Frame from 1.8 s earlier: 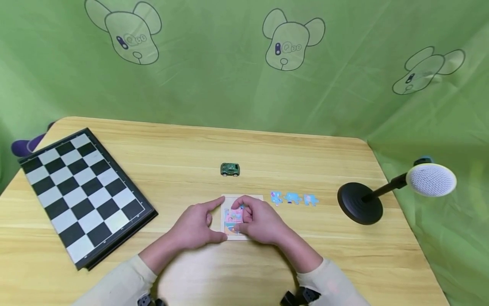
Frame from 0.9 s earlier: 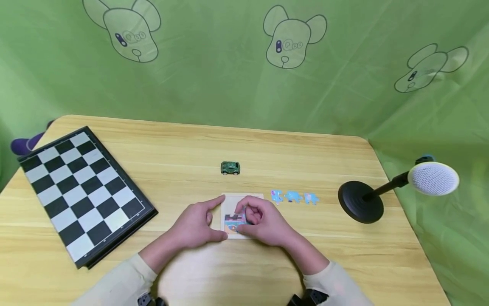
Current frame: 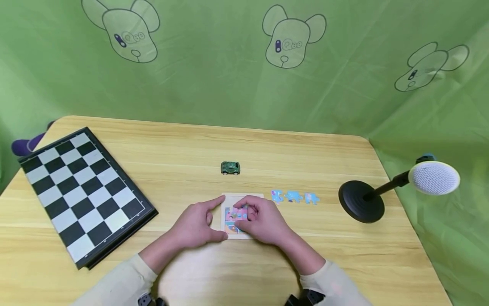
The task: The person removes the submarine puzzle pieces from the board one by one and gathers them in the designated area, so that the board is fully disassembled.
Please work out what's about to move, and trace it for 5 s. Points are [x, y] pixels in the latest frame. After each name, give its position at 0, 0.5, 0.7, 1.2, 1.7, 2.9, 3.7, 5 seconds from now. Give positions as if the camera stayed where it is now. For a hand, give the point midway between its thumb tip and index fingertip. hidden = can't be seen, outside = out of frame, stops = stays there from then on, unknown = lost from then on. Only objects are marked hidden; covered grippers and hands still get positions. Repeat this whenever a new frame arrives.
pink and blue puzzle piece: [234, 212] [233, 212] [231, 216] [231, 217] [238, 215] [280, 214] [280, 214] hidden
right hand: [246, 215] [247, 216] [245, 216] [245, 218] [251, 217] [292, 215] [289, 213] [254, 216]

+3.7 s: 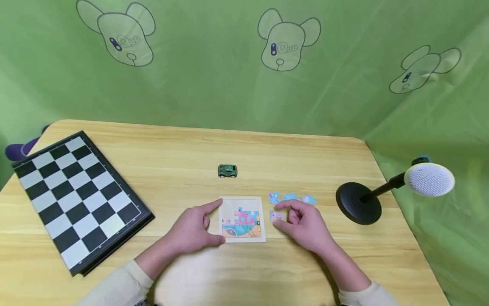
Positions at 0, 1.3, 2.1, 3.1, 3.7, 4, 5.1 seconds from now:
pink puzzle piece: [244, 218] [242, 217] [238, 220] [242, 218] [265, 214] [277, 213] [290, 214]
right hand: [286, 215] [251, 219] [251, 222] [253, 220] [276, 216] [288, 214] [302, 216]

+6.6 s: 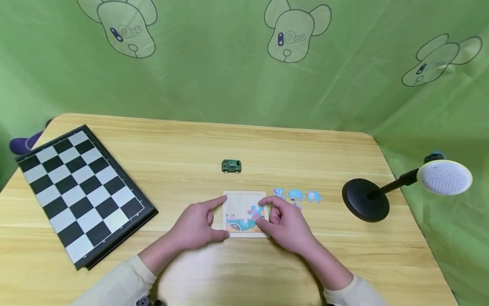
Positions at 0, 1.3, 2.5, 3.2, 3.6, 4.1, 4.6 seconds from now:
blue puzzle piece with pink patch: [257, 212] [258, 213] [257, 212] [253, 215] [260, 217] [281, 216] [304, 212]
right hand: [269, 212] [267, 214] [267, 213] [267, 217] [274, 220] [294, 219] [318, 214]

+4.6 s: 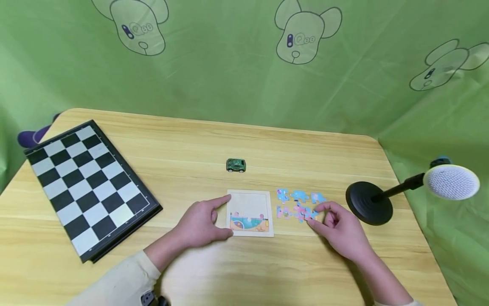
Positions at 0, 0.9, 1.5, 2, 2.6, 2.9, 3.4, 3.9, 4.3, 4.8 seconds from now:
blue puzzle piece with pink patch: [309, 213] [320, 212] stops
right hand: [322, 216] [332, 213] [331, 212] [324, 212] [291, 215] [276, 215] [258, 214] [250, 218] stops

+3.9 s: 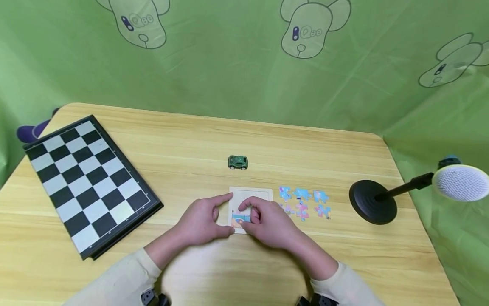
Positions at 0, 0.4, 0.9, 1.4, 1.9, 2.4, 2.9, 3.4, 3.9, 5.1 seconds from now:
orange and teal puzzle piece: [238, 221] [238, 221] [238, 220] [238, 221] [239, 221] [237, 221] [236, 219] [237, 215] [246, 217] [284, 226]
right hand: [252, 217] [252, 217] [252, 216] [251, 218] [251, 221] [251, 222] [250, 219] [252, 214] [260, 217] [297, 226]

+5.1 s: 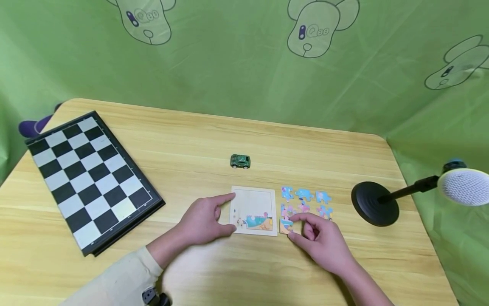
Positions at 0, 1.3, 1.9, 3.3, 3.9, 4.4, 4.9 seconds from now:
right hand: [299, 227] [300, 225] [301, 227] [286, 225] [262, 226] stops

